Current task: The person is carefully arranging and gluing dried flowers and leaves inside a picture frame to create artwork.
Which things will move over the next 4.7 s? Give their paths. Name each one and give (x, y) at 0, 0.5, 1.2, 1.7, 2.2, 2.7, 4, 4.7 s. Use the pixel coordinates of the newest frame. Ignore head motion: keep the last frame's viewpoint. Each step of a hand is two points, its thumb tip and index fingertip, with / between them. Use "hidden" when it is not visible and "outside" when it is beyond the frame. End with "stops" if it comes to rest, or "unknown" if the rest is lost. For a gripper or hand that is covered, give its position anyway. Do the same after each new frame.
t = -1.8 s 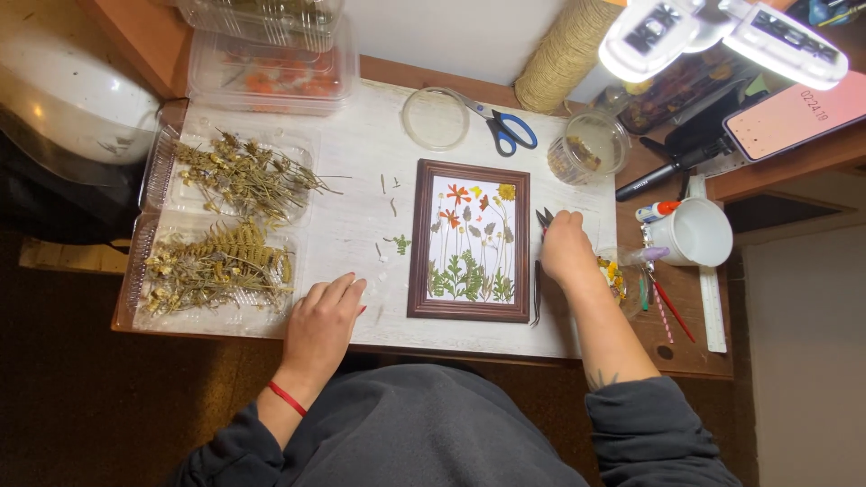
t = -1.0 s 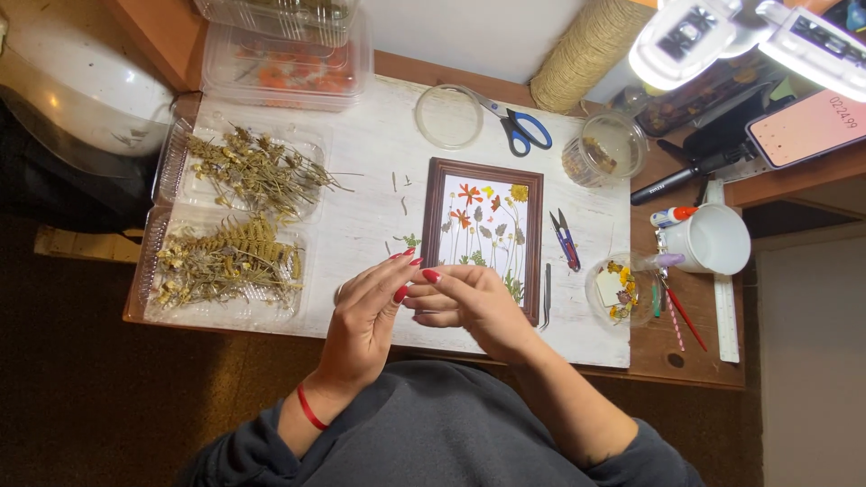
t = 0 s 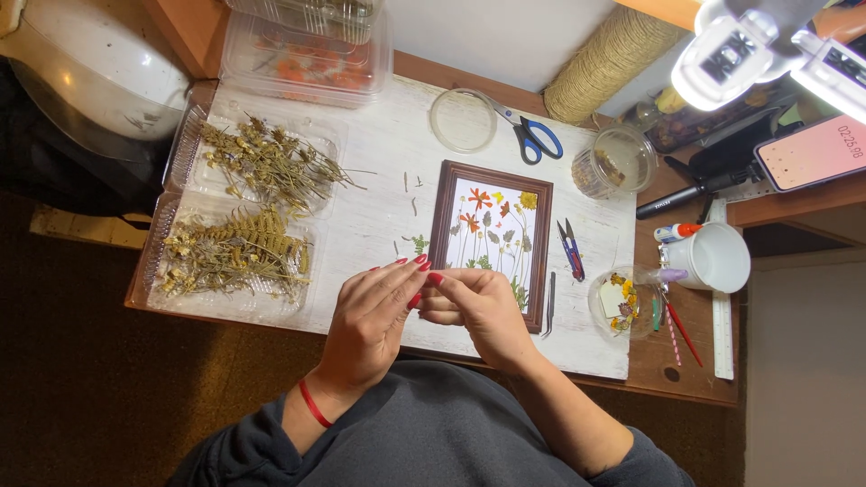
left hand: (412, 302)/(423, 269) (408, 298)/(419, 268) (371, 268)/(427, 284) (358, 261)/(424, 300) (360, 261)/(425, 304) (368, 267)/(422, 305) (432, 354)/(434, 273) (438, 355)/(432, 272)
right hand: (443, 275)/(421, 280) (438, 278)/(416, 278) (438, 294)/(443, 268) (441, 310)/(445, 285) (436, 314)/(440, 293) (437, 313)/(445, 296) (458, 278)/(477, 277) (456, 277)/(482, 285)

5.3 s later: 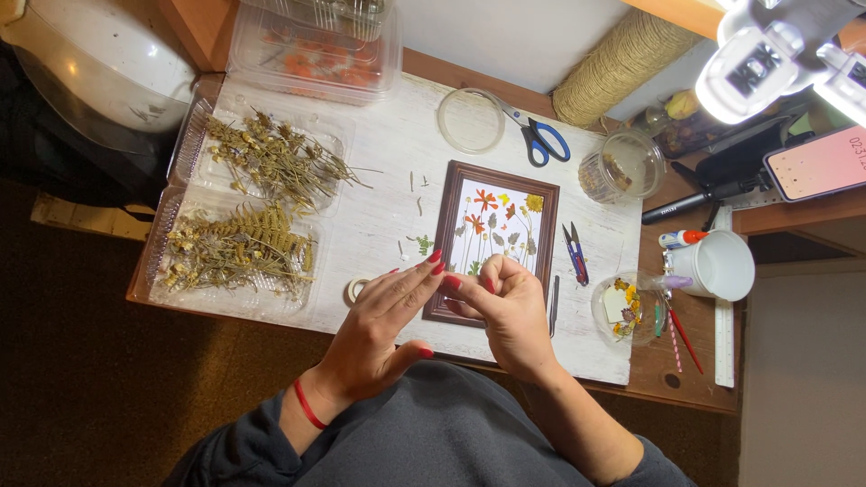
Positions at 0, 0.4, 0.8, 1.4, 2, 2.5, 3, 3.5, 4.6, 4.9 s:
black tweezers: (553, 306) (553, 306) (553, 306) (553, 306) (558, 296) (562, 304) (541, 283) (551, 280) (510, 298) (514, 295)
left hand: (428, 351)/(438, 272) (421, 340)/(436, 272) (389, 308)/(427, 265) (336, 268)/(369, 237) (387, 276)/(419, 253) (378, 276)/(420, 260) (364, 266)/(438, 273) (379, 290)/(441, 301) (382, 291)/(447, 317) (378, 291)/(445, 312)
right hand: (464, 278)/(491, 288) (460, 277)/(488, 285) (456, 275)/(484, 282) (429, 280)/(437, 279) (548, 311)/(558, 311) (552, 321)/(564, 321) (548, 302)/(544, 289) (506, 291)/(498, 283) (473, 306)/(466, 299) (477, 304)/(472, 295)

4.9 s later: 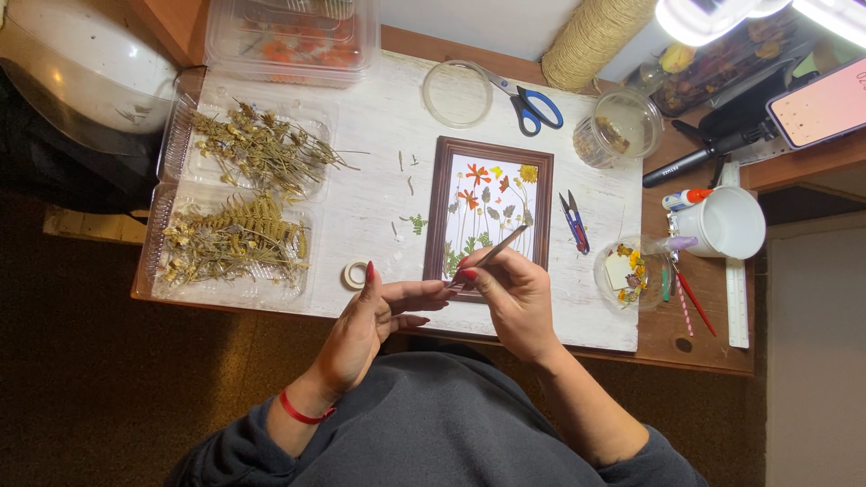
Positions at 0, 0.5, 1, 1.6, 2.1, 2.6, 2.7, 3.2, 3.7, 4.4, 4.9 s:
black tweezers: (491, 253) (488, 262) (485, 262) (498, 230) (449, 215) (429, 218) stops
left hand: (366, 268)/(438, 285) (364, 271)/(438, 286) (366, 269)/(442, 285) (402, 281)/(432, 280) (430, 305)/(434, 282) (447, 306)/(447, 270) (448, 305)/(448, 270) (451, 305)/(449, 266) (456, 303)/(451, 263) (460, 305)/(450, 262) (464, 308)/(450, 265)
right hand: (470, 275)/(465, 267) (467, 277)/(461, 269) (462, 278)/(459, 273) (483, 245)/(478, 243) (458, 228)/(456, 212) (442, 235)/(442, 228) stops

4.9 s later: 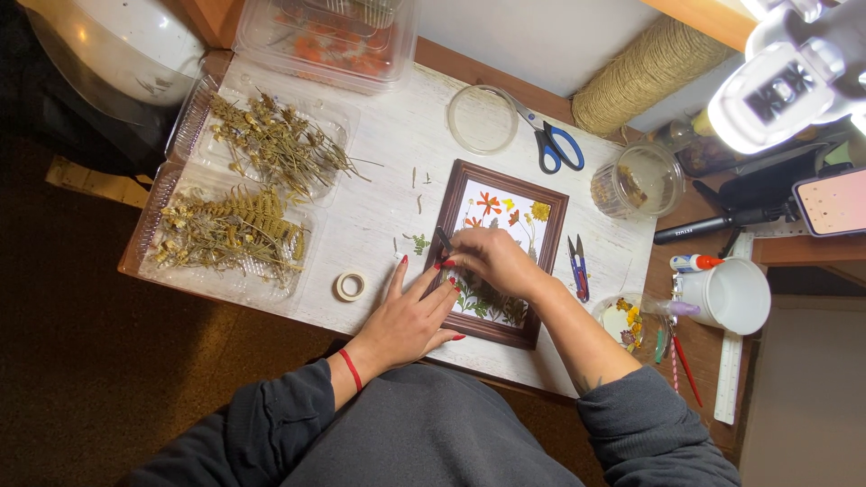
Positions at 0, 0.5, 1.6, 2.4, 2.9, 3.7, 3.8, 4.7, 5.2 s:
black tweezers: (445, 243) (455, 245) (458, 242) (458, 243) (461, 207) (438, 200) (441, 197) (466, 186) (482, 223)
small green leaf sprig: (419, 243) (419, 243) (419, 243) (419, 243) (419, 243) (419, 243) (419, 243) (441, 231) (464, 270)
left hand: (459, 339)/(453, 292) (461, 340)/(453, 290) (462, 340)/(454, 290) (462, 339)/(454, 292) (436, 317)/(420, 271) (436, 317)/(417, 267) (436, 317)/(417, 267) (434, 315)/(413, 264) (448, 330)/(443, 288)
right hand: (448, 261)/(450, 249) (457, 262)/(458, 251) (458, 258)/(459, 250) (457, 261)/(460, 253) (454, 220)/(463, 222) (431, 219)/(441, 216) (435, 215)/(447, 212) (458, 206)/(466, 205) (475, 242)/(477, 241)

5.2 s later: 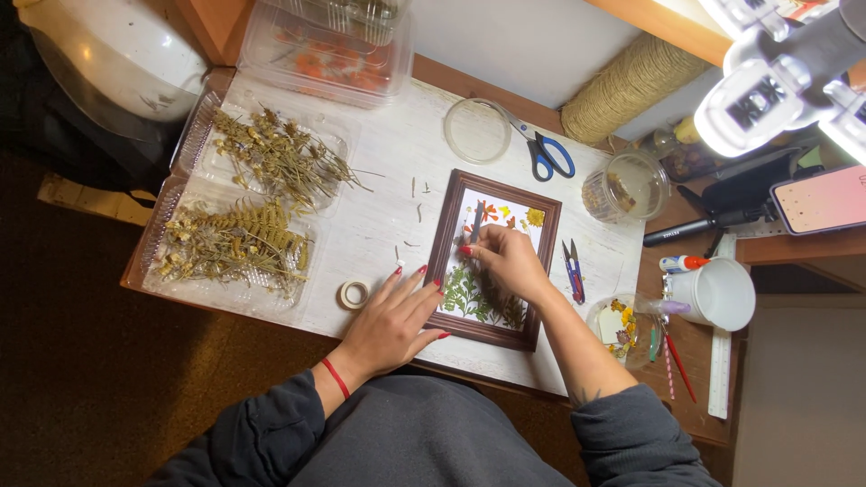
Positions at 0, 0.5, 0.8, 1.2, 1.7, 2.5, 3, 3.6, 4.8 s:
black tweezers: (475, 230) (472, 236) (470, 236) (468, 235) (484, 258) (448, 296) (455, 302) (493, 346) (492, 308)
left hand: (444, 336)/(439, 295) (455, 346)/(451, 299) (455, 347)/(453, 297) (457, 349)/(453, 296) (451, 347)/(450, 295) (421, 343)/(391, 249) (417, 333)/(395, 256) (414, 306)/(412, 260) (368, 304)/(377, 277)
right hand: (469, 248)/(470, 248) (466, 253)/(468, 250) (465, 254)/(465, 250) (461, 254)/(465, 250) (487, 273)/(475, 268) (448, 312)/(458, 281) (456, 316)/(465, 287) (488, 356)/(492, 349) (491, 317)/(485, 302)

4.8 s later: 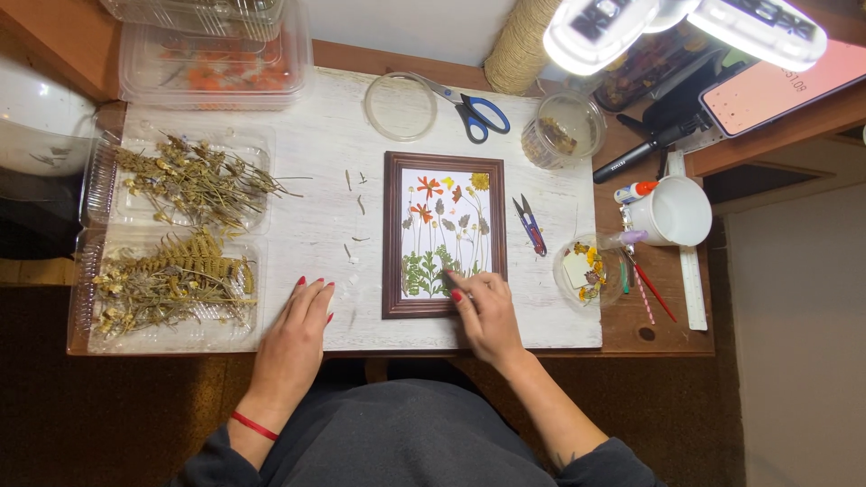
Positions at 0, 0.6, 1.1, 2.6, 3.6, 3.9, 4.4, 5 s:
black tweezers: (453, 285) (519, 254) (521, 253) (445, 368) (455, 362) (453, 360) (458, 351) (452, 350)
small roll of white tape: hidden (387, 350) (393, 358) (405, 370) (413, 377) (411, 380) (414, 382) (418, 382)
left hand: (324, 316)/(326, 287) (388, 361)/(396, 339) (397, 373)/(399, 343) (406, 389)/(405, 332) (413, 397)/(415, 360) (415, 395)/(416, 369) (417, 395)/(421, 375) (418, 396)/(423, 371)
right hand: (454, 294)/(446, 281) (512, 265)/(526, 249) (517, 269)/(529, 265) (415, 381)/(414, 360) (418, 383)/(433, 370) (424, 382)/(428, 372) (424, 375)/(433, 370) (426, 370)/(436, 370)

